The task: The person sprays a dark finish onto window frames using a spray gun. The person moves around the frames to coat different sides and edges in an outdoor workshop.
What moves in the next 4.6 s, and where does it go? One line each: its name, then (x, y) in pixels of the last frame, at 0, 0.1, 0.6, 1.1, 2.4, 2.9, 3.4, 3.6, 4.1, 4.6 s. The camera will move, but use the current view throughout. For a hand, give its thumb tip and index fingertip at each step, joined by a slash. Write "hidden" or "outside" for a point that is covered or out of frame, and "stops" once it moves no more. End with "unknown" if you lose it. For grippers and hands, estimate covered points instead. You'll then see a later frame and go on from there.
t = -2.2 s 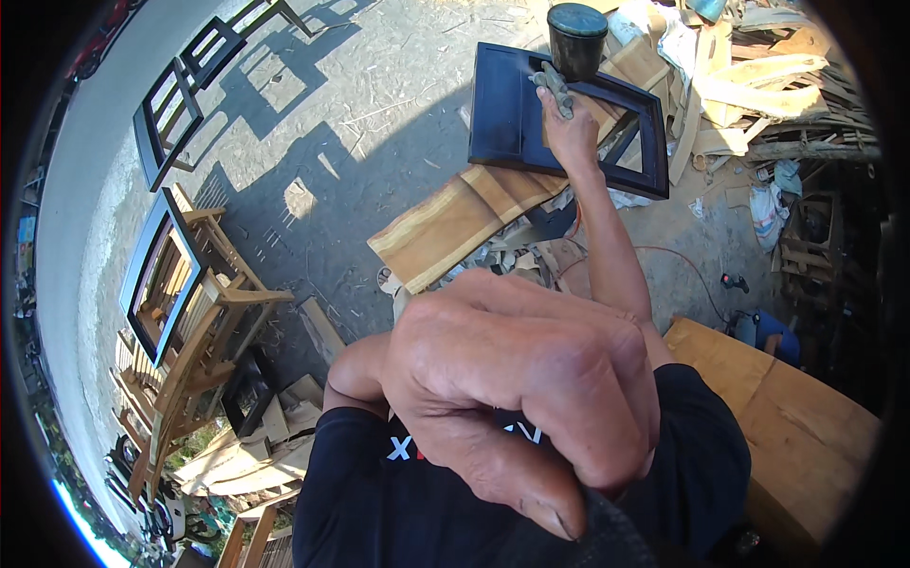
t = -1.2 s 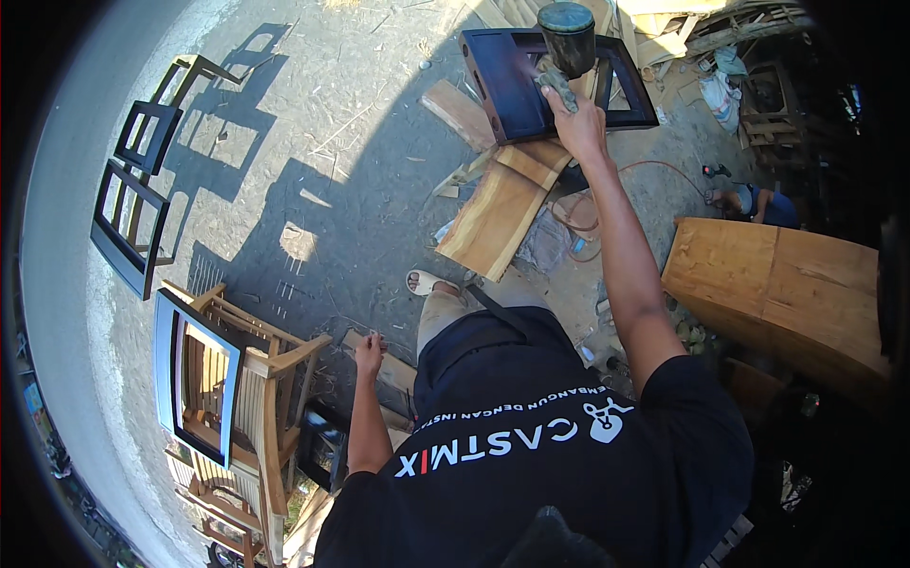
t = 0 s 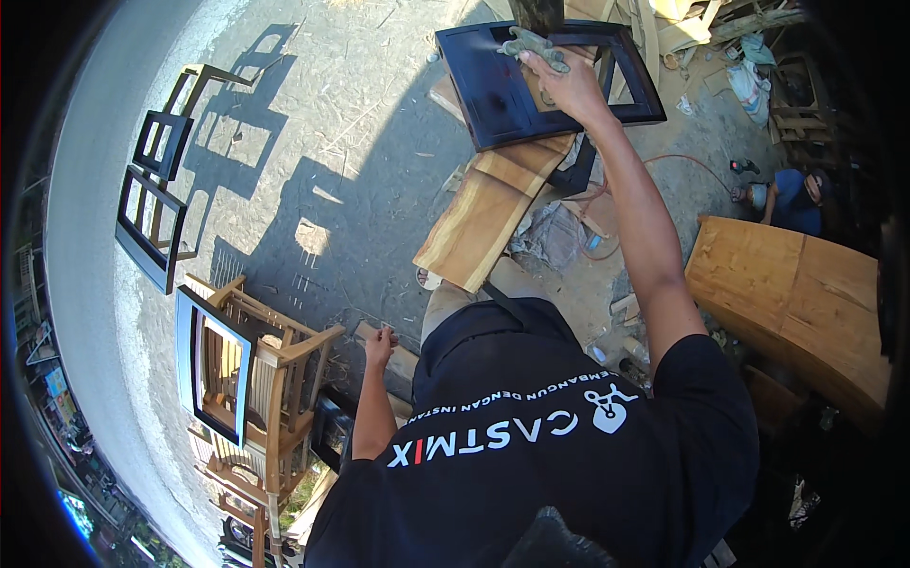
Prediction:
spray gun with dark paint cup: (536, 41) (547, 62) (592, 132) (544, 27) (501, 8) (500, 98) (539, 176) (540, 132) (508, 19) (549, 140)
left hand: (387, 325)/(393, 330) (391, 322)/(397, 327) (389, 294)/(392, 300) (407, 317)/(411, 322) (421, 333)/(427, 337) (352, 323)/(358, 329) (329, 300)/(333, 307) (330, 292)/(334, 298) (342, 306)/(346, 313) (305, 250)/(307, 259)
right hand: (525, 59)/(540, 73) (540, 83)/(554, 97) (592, 163)/(594, 165) (534, 44)/(546, 54) (488, 29)/(513, 40) (488, 124)/(519, 129) (515, 200)/(540, 202) (519, 148)/(545, 158) (488, 32)/(514, 45) (527, 157)/(550, 175)

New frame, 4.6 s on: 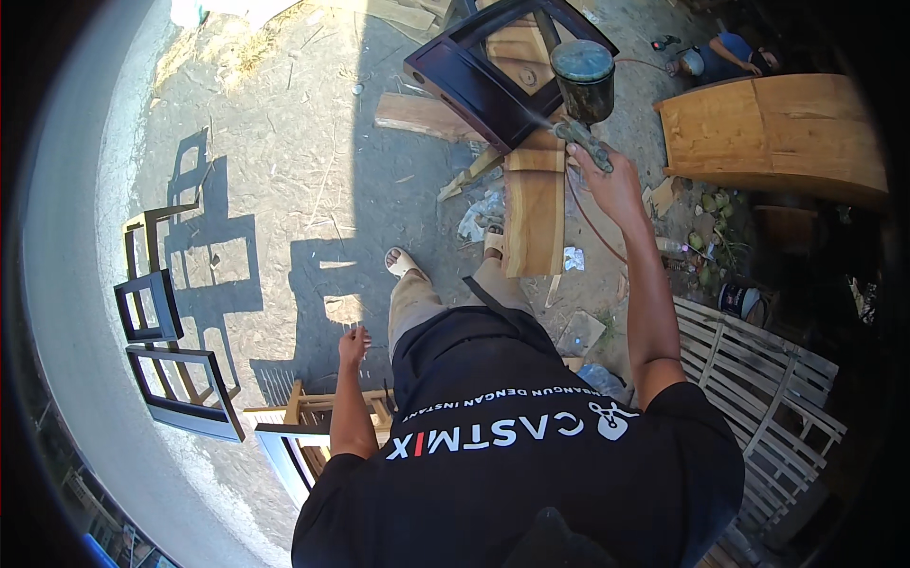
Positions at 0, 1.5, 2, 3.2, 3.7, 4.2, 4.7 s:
spray gun with dark paint cup: (580, 125) (523, 3) outside (524, 35) (554, 16) outside (566, 26)
left hand: (363, 326)/(368, 333) (344, 311)/(349, 318) (368, 320)/(373, 328) (376, 315)/(381, 324) (383, 318)/(387, 326) stops
right hand: (576, 148)/(589, 152) (507, 15)/(528, 30) outside/(561, 7) (523, 52)/(529, 71) (546, 26)/(555, 43) (565, 3)/(575, 15) (560, 39)/(564, 53)

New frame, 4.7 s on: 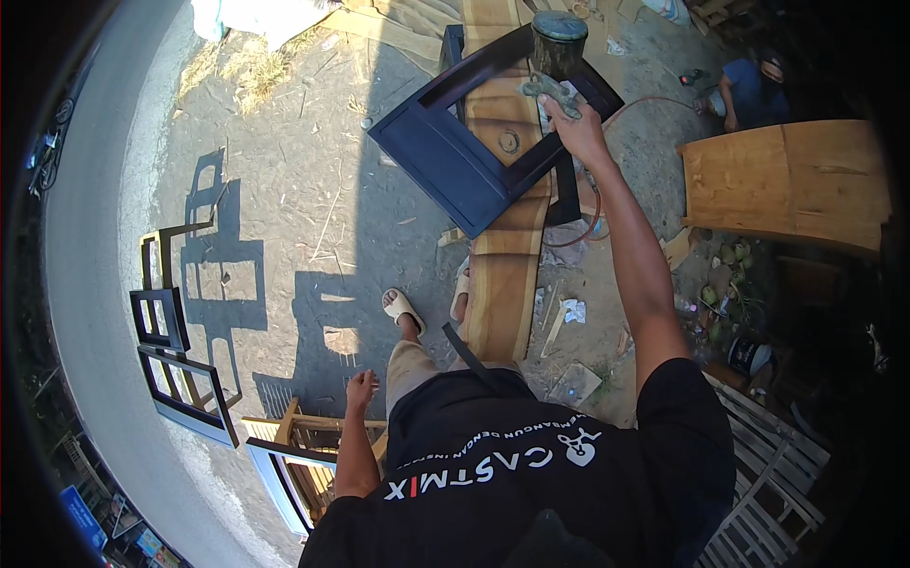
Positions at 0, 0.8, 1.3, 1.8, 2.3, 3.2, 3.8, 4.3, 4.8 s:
spray gun with dark paint cup: (552, 82) (564, 57) (613, 85) (609, 87) (589, 58) (603, 25) (645, 73) (621, 88) (550, 99)
left hand: (370, 369)/(374, 376) (383, 382)/(388, 388) (372, 374)/(376, 381) (366, 362)/(371, 369) (369, 369)/(374, 376) (369, 370)/(373, 377) (370, 368)/(374, 376) (360, 356)/(365, 364) (380, 386)/(384, 393)
right hand: (541, 100)/(550, 114) (550, 69)/(561, 81) (596, 89)/(609, 107) (592, 93)/(603, 107) (569, 64)/(588, 80) (584, 30)/(599, 53) (625, 81)/(636, 107) (604, 96)/(608, 114) (543, 119)/(548, 133)

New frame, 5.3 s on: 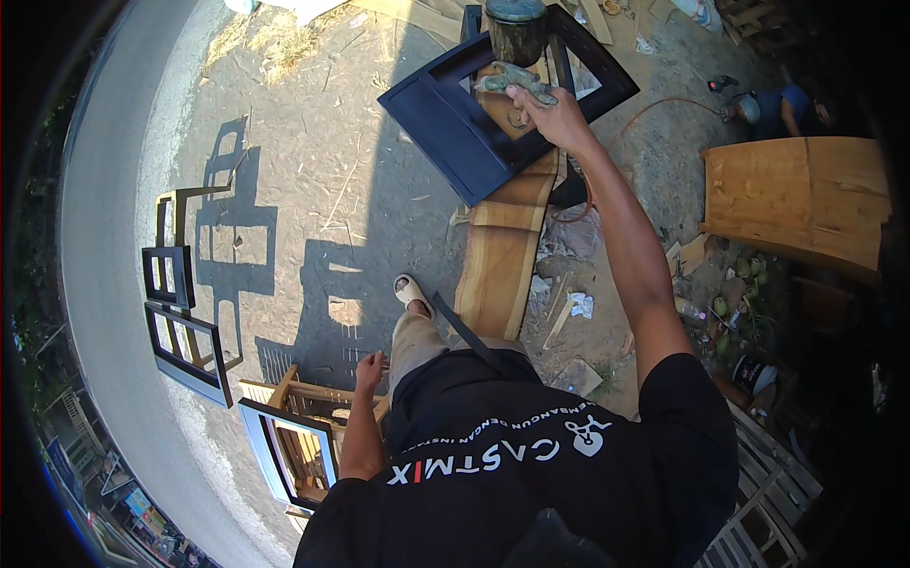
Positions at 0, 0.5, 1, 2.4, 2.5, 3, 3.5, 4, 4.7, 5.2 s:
spray gun with dark paint cup: (515, 70) (598, 140) (615, 147) (532, 43) (535, 47) (572, 94) (514, 29) (552, 86) (502, 23) (524, 30)
left hand: (380, 352)/(384, 359) (370, 348)/(374, 355) (420, 382)/(426, 387) (614, 354)/(618, 354) (613, 352)/(617, 352) (613, 340)/(618, 339) (622, 337)/(627, 335) (617, 337)/(621, 336) stops
right hand: (511, 94)/(520, 110) (596, 164)/(597, 175) (622, 178)/(612, 183) (549, 60)/(546, 67) (554, 64)/(550, 71) (596, 105)/(592, 107) (532, 50)/(535, 54) (576, 96)/(573, 104) (517, 42)/(521, 54) (538, 47)/(529, 42)

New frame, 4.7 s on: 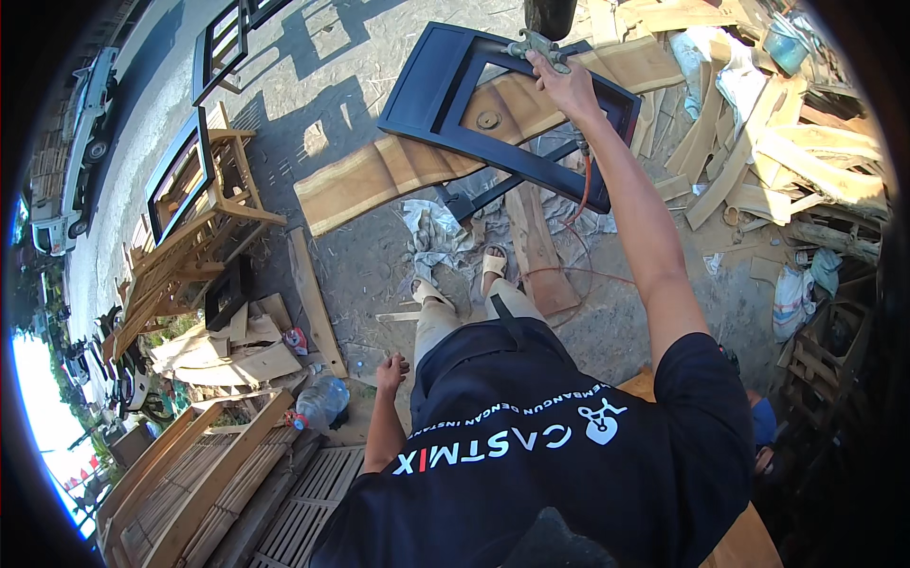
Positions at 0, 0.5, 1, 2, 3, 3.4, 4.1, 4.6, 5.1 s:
spray gun with dark paint cup: (542, 41) (558, 64) (607, 107) (613, 115) (551, 92) (530, 137) (746, 128) (723, 75) (650, 96)
left hand: (397, 353)/(404, 359) (393, 351)/(400, 356) (380, 340)/(386, 347) (372, 333)/(377, 339) (391, 333)/(396, 339) (391, 355)/(396, 360) (511, 269)/(505, 270) (559, 309)/(557, 317) (580, 308)/(579, 314)
right hand: (527, 57)/(539, 79) (542, 77)/(562, 83) (586, 118)/(601, 131) (591, 123)/(606, 138) (532, 113)/(541, 115) (523, 159)/(526, 171) (734, 140)/(719, 140) (726, 95)/(716, 100) (668, 111)/(662, 120)

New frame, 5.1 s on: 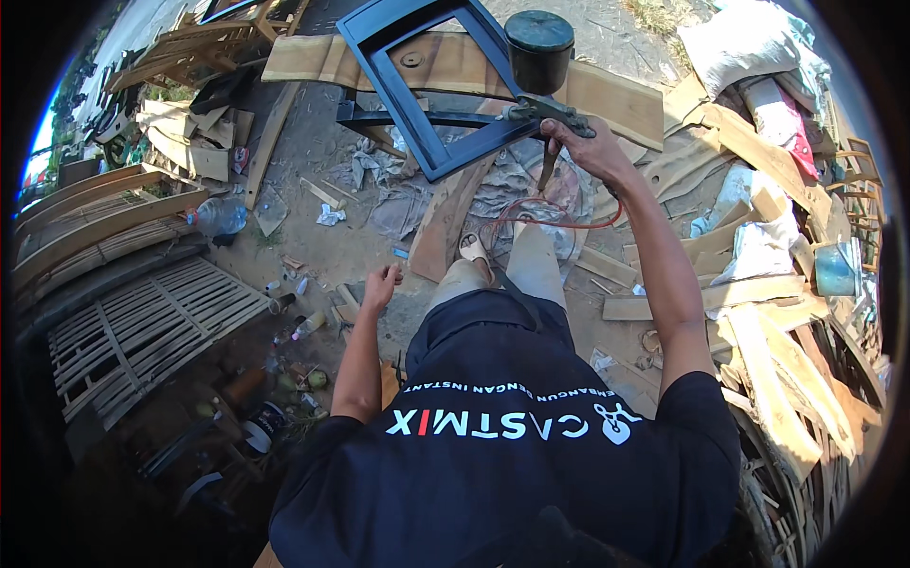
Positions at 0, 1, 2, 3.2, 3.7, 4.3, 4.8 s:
spray gun with dark paint cup: (542, 101) (436, 17) (456, 79) (468, 82) (476, 94) (420, 14) (435, 44)
left hand: (396, 266)/(398, 274) (443, 329)/(452, 335) (438, 318)/(446, 323) (440, 326)/(448, 331) (445, 327)/(454, 332) stops
right hand: (547, 123)/(550, 136) (428, 32)/(449, 43) (462, 100)/(491, 106) (477, 97)/(506, 109) (490, 107)/(516, 115) (412, 27)/(432, 46) (435, 61)/(461, 77)

